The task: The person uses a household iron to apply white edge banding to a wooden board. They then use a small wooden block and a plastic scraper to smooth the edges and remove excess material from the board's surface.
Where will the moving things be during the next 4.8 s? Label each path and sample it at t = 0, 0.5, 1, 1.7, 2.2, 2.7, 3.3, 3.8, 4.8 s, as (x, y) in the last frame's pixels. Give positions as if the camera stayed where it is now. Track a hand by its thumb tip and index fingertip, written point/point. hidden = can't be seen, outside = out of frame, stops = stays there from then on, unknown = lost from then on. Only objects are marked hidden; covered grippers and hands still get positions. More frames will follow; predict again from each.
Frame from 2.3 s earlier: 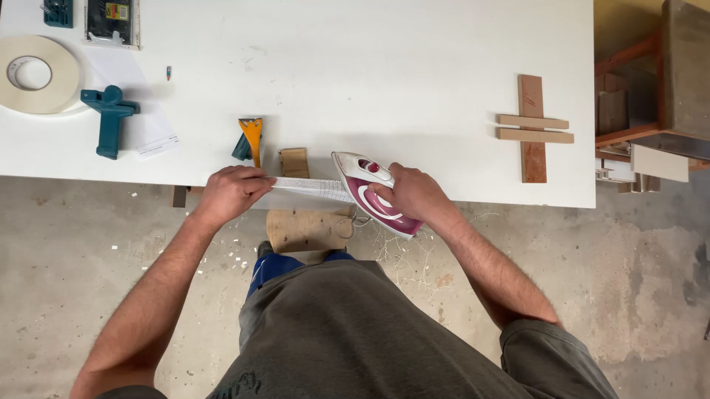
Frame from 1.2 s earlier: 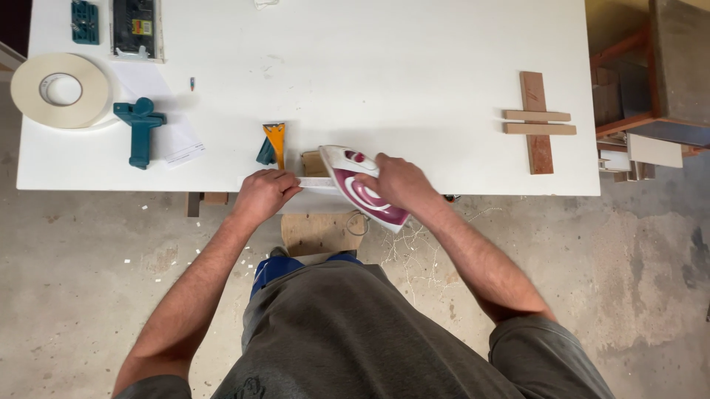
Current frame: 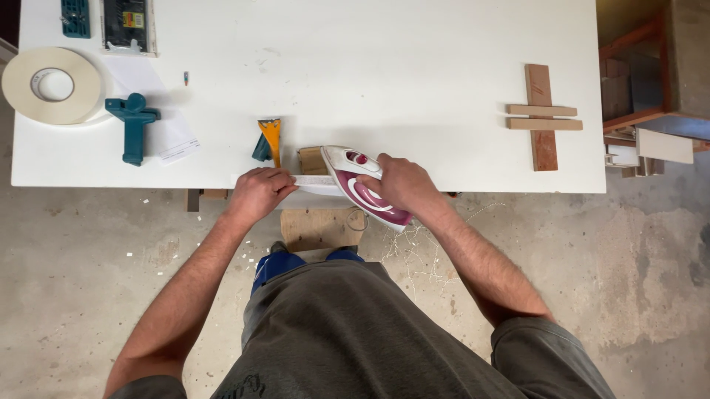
white and purple iron: (366, 188) (333, 186) (335, 188) (307, 188) (281, 189) (258, 186) (287, 188) (305, 188) (268, 185)
folded printed paper strip: (318, 184) (299, 180) (296, 184) (277, 186) (254, 183) (249, 190) (258, 177) (265, 177) (243, 180)
left hand: (296, 186)/(289, 186) (291, 184)/(288, 183) (292, 200)/(280, 189) (264, 194)/(261, 195) (243, 192)/(242, 197) (249, 196)/(238, 194) (249, 187)/(243, 176) stops
right hand: (359, 181)/(380, 177) (327, 175)/(351, 171) (327, 176)/(350, 171) (294, 177)/(320, 171) (268, 176)/(295, 170) (245, 175)/(271, 165) (274, 178)/(303, 170) (293, 179)/(321, 173) (251, 184)/(280, 171)

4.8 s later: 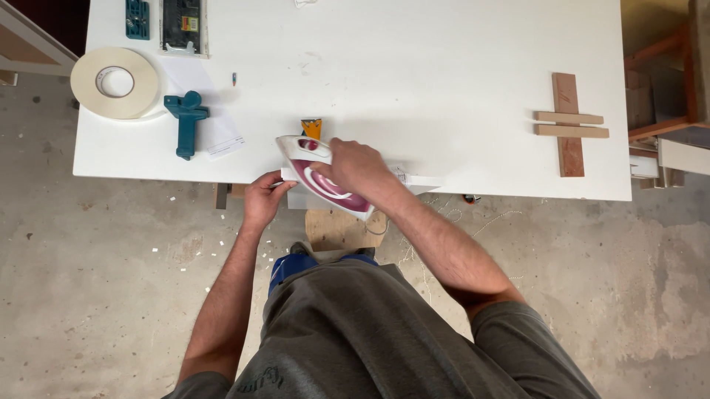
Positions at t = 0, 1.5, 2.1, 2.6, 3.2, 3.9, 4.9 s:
white and purple iron: (324, 176) (309, 174) (315, 174) (403, 182) (394, 185) (465, 186) (473, 185)
folded printed paper strip: (290, 174) (394, 176) (393, 177) (337, 182) (337, 185) (380, 184) (384, 185)
left hand: (296, 182)/(290, 173) (293, 182)/(289, 173) (289, 185)/(272, 179) (331, 184)/(327, 187) (335, 184)/(339, 188) (355, 184)/(356, 189) (353, 177)/(354, 189)
right hand: (311, 174)/(334, 164) (304, 164)/(321, 154) (303, 167)/(322, 156) (389, 176)/(405, 168) (377, 179)/(391, 171) (450, 178)/(464, 172) (454, 178)/(466, 173)

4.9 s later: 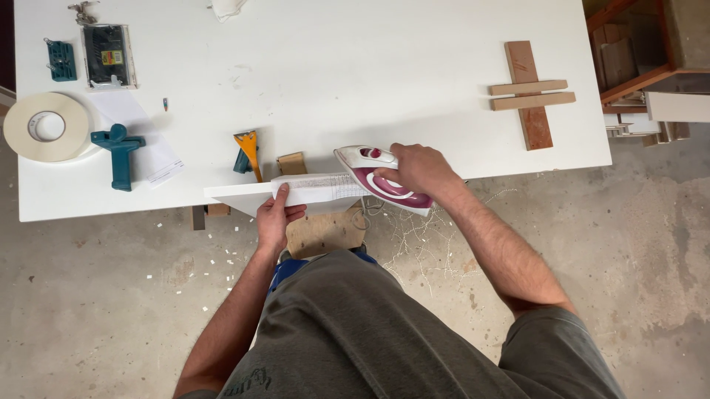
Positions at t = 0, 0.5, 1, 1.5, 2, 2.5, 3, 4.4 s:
white and purple iron: (384, 178) (438, 150) (490, 132) stops
folded printed paper strip: (318, 188) (332, 166) (321, 74) stops
small wooden block: (292, 165) (292, 165) (292, 165) (291, 169) (286, 159) (289, 153) hidden (312, 176)
left hand: (285, 185)/(293, 196) (297, 161)/(296, 163) (285, 74)/(284, 81) (295, 160)/(283, 152) (299, 146)/(274, 130) (284, 165)/(287, 133) (293, 142)/(271, 104) (261, 201)/(240, 192)
right hand: (377, 172)/(394, 165) (439, 148)/(461, 151) (479, 147)/(496, 151) (478, 149)/(493, 156) (448, 186)/(455, 185) (427, 188)/(431, 183) (386, 162)/(385, 156) (325, 198)/(318, 169)

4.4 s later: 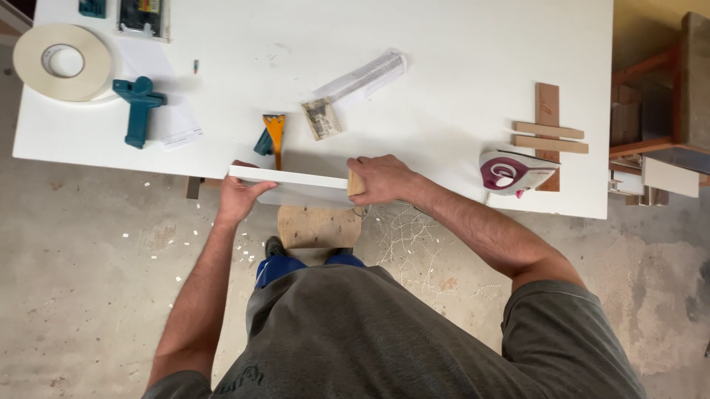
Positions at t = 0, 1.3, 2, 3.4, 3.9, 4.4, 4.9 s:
small wooden block: (355, 181) (285, 179) (414, 194) (231, 170) (355, 183) (403, 159) (377, 152)
left hand: (283, 190)/(264, 177) (279, 187)/(261, 174) (277, 188)/(259, 175) (275, 187)/(260, 163) (276, 184)/(260, 175) (272, 196)/(252, 160) (164, 138)/(132, 126)
right hand: (353, 202)/(349, 170) (285, 198)/(280, 165) (414, 212)/(413, 183) (229, 193)/(233, 159) (355, 201)/(350, 166) (394, 173)/(407, 149) (368, 155)/(375, 127)

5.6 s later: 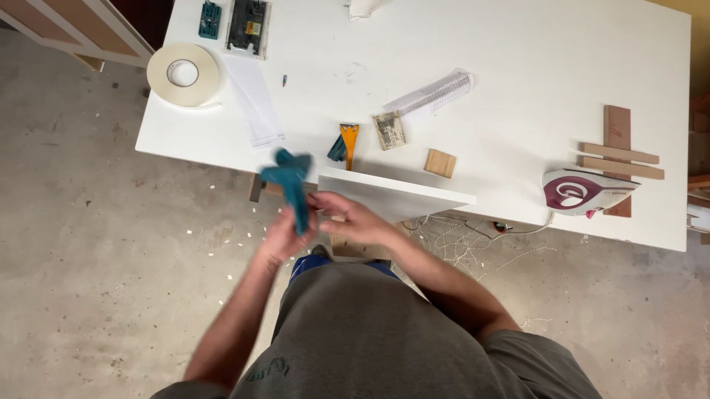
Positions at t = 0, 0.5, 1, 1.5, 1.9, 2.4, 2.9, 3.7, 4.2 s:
teal T-shaped end cutter: (290, 183) (323, 202) (315, 190) (315, 172) (315, 167) (313, 166) (251, 214) (310, 215) (467, 162)
left hand: (292, 205)/(311, 205) (295, 175)/(303, 169) (297, 160)/(311, 154) (294, 157)/(307, 151) (305, 156)/(306, 155) (320, 147)/(310, 159) (245, 215)/(226, 200) (297, 212)/(295, 179) (471, 187)/(461, 179)
right hand: (317, 228)/(308, 198) (331, 218)/(334, 194) (324, 202)/(325, 181) (327, 186)/(330, 167) (326, 184)/(336, 168) (323, 185)/(333, 167) (318, 181)/(332, 167) (328, 244)/(329, 224) (421, 220)/(436, 195)

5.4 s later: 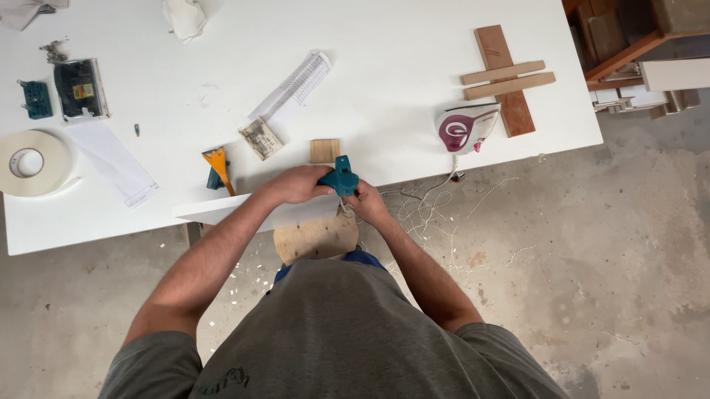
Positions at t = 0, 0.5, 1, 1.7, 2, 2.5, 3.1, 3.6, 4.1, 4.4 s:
folded printed paper strip: (291, 86) (291, 86) (291, 86) (291, 86) (291, 86) (291, 86) (289, 84) (173, 104) (113, 109) (112, 112)
small wooden block: (324, 151) (324, 151) (324, 151) (324, 151) (324, 151) (324, 151) (295, 103) (247, 140) (176, 140) (174, 152)
worn sanding pad: (261, 139) (261, 139) (261, 139) (261, 139) (261, 139) (261, 139) (261, 139) (227, 132) (160, 117) (171, 121)
teal T-shaped end cutter: (341, 178) (343, 181) (340, 180) (357, 179) (231, 180) (92, 196) (91, 175) (68, 170) (64, 175) (64, 175)
small teal edge trimmer: (214, 178) (214, 178) (214, 178) (214, 178) (214, 178) (214, 178) (214, 178) (214, 178) (216, 156) (218, 152)
clear case with black insert: (80, 90) (80, 90) (80, 90) (80, 90) (80, 90) (80, 90) (80, 90) (80, 90) (29, 82) (1, 81)
teal rectangular plastic piece: (37, 99) (37, 99) (37, 99) (37, 99) (37, 99) (37, 99) (37, 99) (37, 99) outside outside
left hand: (334, 192)/(333, 173) (331, 195)/(328, 175) (332, 194)/(328, 176) (344, 183)/(350, 165) (252, 204)/(229, 190) (117, 208)/(107, 211) (124, 189)/(103, 192) (115, 190)/(80, 186) (229, 188)/(230, 170) (228, 183)/(237, 166)
right hand: (340, 191)/(342, 190) (355, 179)/(352, 178) (344, 176)/(344, 184) (389, 153)/(367, 168) (380, 227)/(386, 230) (345, 148)/(347, 144) (276, 111)/(288, 98) (233, 153)/(238, 135) (152, 133)/(162, 108) (215, 221)/(228, 195)

